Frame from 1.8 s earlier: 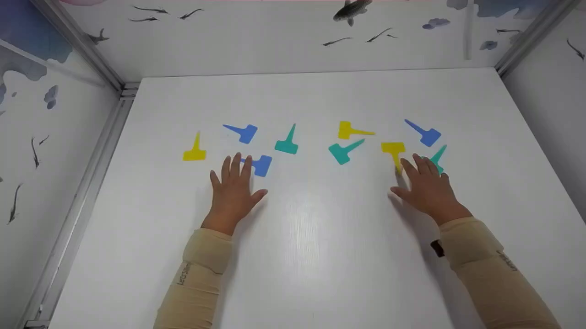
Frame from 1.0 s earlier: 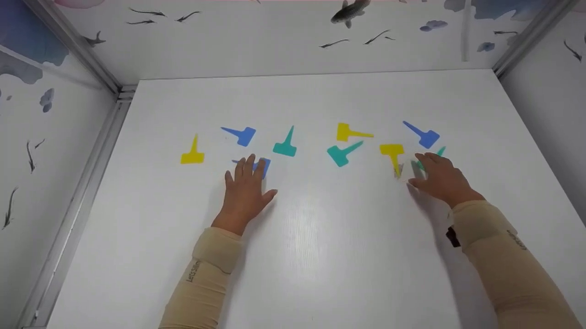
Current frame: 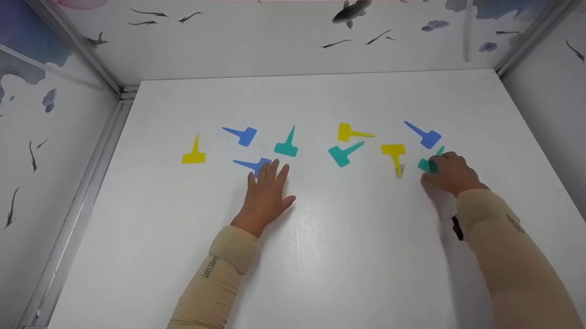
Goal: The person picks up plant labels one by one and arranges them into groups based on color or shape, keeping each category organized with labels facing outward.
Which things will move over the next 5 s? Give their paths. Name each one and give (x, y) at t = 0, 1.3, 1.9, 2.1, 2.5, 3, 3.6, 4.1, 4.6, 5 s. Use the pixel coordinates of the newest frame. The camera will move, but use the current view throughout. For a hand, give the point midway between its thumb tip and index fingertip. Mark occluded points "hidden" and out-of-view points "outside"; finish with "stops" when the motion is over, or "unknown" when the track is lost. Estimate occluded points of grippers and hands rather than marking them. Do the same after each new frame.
teal T-shaped plant label: (430, 164) (432, 175) (430, 178) (429, 177) (433, 178) (435, 178) (432, 178) (432, 179) (436, 182) (444, 183)
right hand: (427, 170) (438, 179) (433, 182) (432, 181) (439, 173) (440, 180) (440, 185) (442, 189) (446, 192) (455, 194)

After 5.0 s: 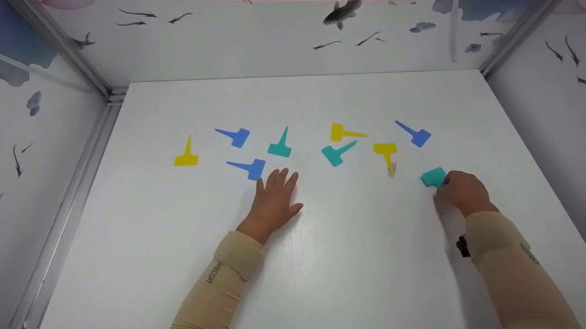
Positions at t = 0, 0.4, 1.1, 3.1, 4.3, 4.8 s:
teal T-shaped plant label: (435, 180) (443, 182) (440, 189) (404, 186) stops
right hand: (446, 190) (453, 192) (449, 201) (412, 200) stops

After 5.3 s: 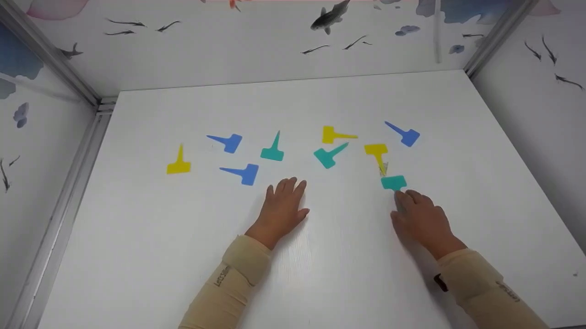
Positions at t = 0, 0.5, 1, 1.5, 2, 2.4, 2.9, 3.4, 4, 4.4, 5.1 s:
teal T-shaped plant label: (329, 155) (329, 155) (329, 155) (329, 155) (329, 155) (329, 155) (329, 155) (330, 155) (329, 156) (328, 159) (329, 171)

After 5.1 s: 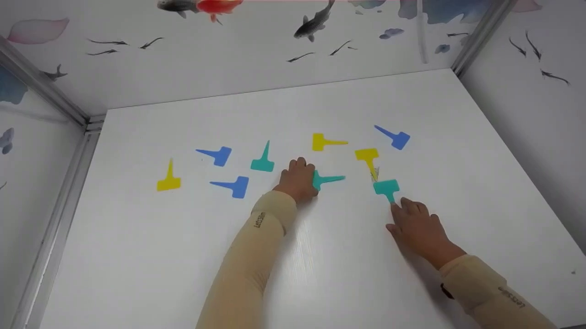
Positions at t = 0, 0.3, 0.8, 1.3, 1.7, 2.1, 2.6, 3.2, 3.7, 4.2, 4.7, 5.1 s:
teal T-shaped plant label: (320, 180) (321, 181) (322, 181) (319, 185) (318, 186) (318, 187) (317, 187) (316, 186) (317, 187) (324, 189) (338, 190) (345, 192)
left hand: (319, 181) (322, 181) (322, 183) (318, 182) (316, 180) (315, 182) (315, 179) (320, 194) (314, 193) (319, 194) (331, 195) (338, 196)

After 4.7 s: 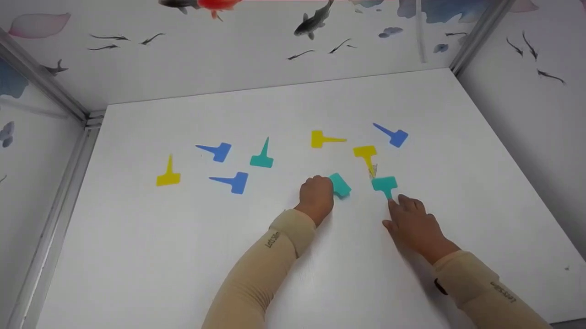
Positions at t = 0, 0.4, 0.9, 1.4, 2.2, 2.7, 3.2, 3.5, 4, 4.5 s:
teal T-shaped plant label: (336, 186) (343, 188) (351, 189) (353, 187) stops
left hand: (329, 191) (336, 193) (342, 193) (347, 191) (350, 194) (350, 195) (355, 179) (359, 182) stops

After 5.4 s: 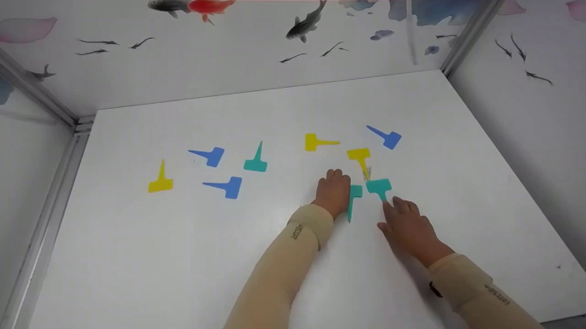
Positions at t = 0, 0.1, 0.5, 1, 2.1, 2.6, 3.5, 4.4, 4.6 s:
left hand: (349, 187) (349, 187) (350, 186) (351, 188) (354, 187) (354, 188) (341, 187) (287, 177) (280, 177)
right hand: (387, 215) (386, 215) (386, 214) (387, 215) (386, 215) (386, 215) (387, 211) (373, 219) (369, 221)

